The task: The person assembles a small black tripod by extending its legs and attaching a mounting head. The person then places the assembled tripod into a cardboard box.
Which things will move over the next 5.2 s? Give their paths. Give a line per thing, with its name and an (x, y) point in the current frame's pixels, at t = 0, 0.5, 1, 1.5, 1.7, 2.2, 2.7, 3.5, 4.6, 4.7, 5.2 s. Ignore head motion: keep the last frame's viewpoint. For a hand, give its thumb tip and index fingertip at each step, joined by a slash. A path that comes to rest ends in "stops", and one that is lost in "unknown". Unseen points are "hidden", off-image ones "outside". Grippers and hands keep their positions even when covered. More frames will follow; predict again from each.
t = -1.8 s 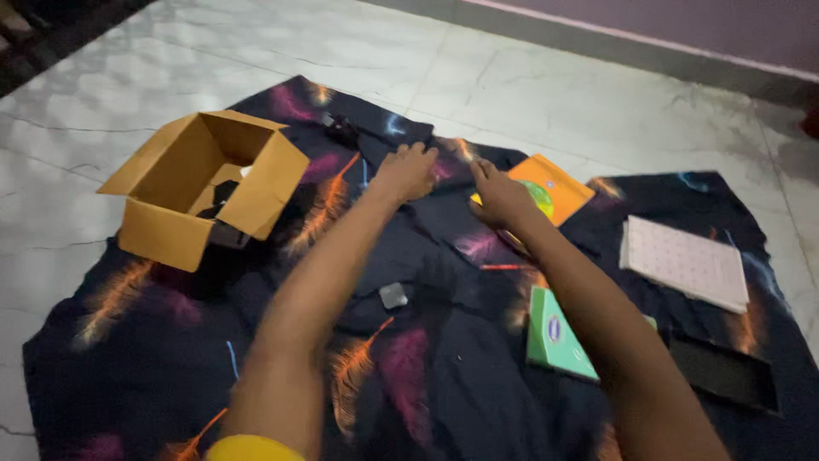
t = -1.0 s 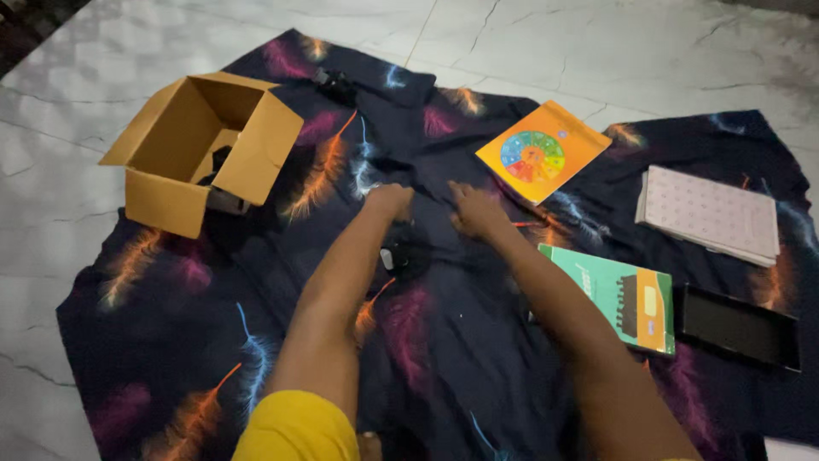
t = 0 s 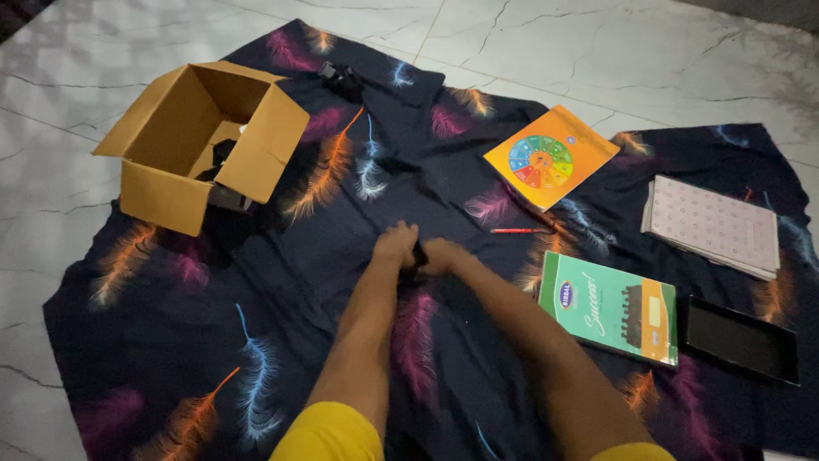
small black and grey tripod mounting head: (417, 256) (463, 186) (511, 155) (492, 160) (494, 156) (502, 138) (503, 133) (503, 141) (505, 146) (510, 152) (510, 152)
left hand: (411, 258)/(411, 233) (469, 200)/(460, 177) (511, 163)/(492, 147) (486, 138)/(477, 137) (482, 137)/(479, 136) (498, 148)/(494, 128) (504, 138)/(501, 119) (509, 133)/(501, 120) (518, 159)/(496, 120) (520, 170)/(503, 126) (518, 167)/(497, 125)
right hand: (421, 273)/(425, 254) (473, 195)/(472, 186) (519, 154)/(511, 158) (501, 157)/(496, 145) (508, 156)/(504, 140) (514, 136)/(511, 127) (512, 124)/(502, 126) (520, 125)/(509, 132) (514, 126)/(504, 126) stops

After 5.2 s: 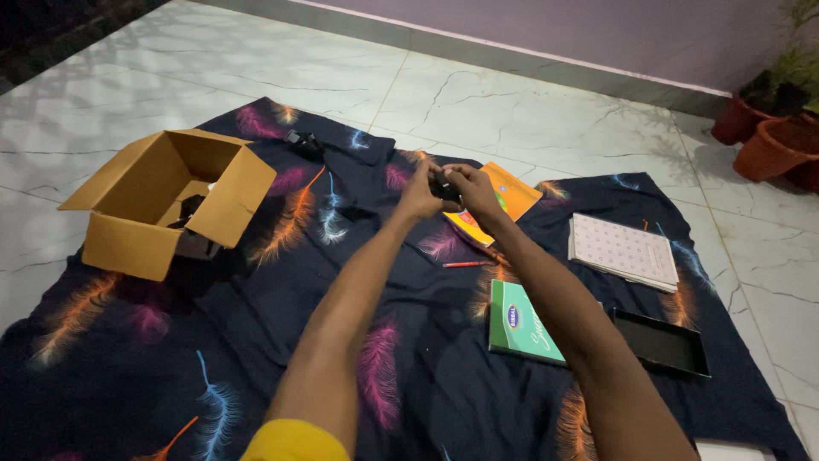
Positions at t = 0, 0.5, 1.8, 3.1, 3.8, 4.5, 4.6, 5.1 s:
small black and grey tripod mounting head: (443, 187) (441, 184) (438, 187) (428, 181) (419, 183) (426, 184) stops
left hand: (456, 207)/(437, 174) (457, 204)/(435, 171) (456, 207)/(429, 170) (446, 201)/(426, 168) (432, 192)/(422, 174) stops
right hand: (450, 172)/(443, 169) (454, 178)/(442, 180) (443, 172)/(433, 175) (441, 175)/(434, 181) (435, 181)/(430, 181) (431, 186)/(429, 170) (432, 183)/(428, 171) (434, 179)/(430, 181)

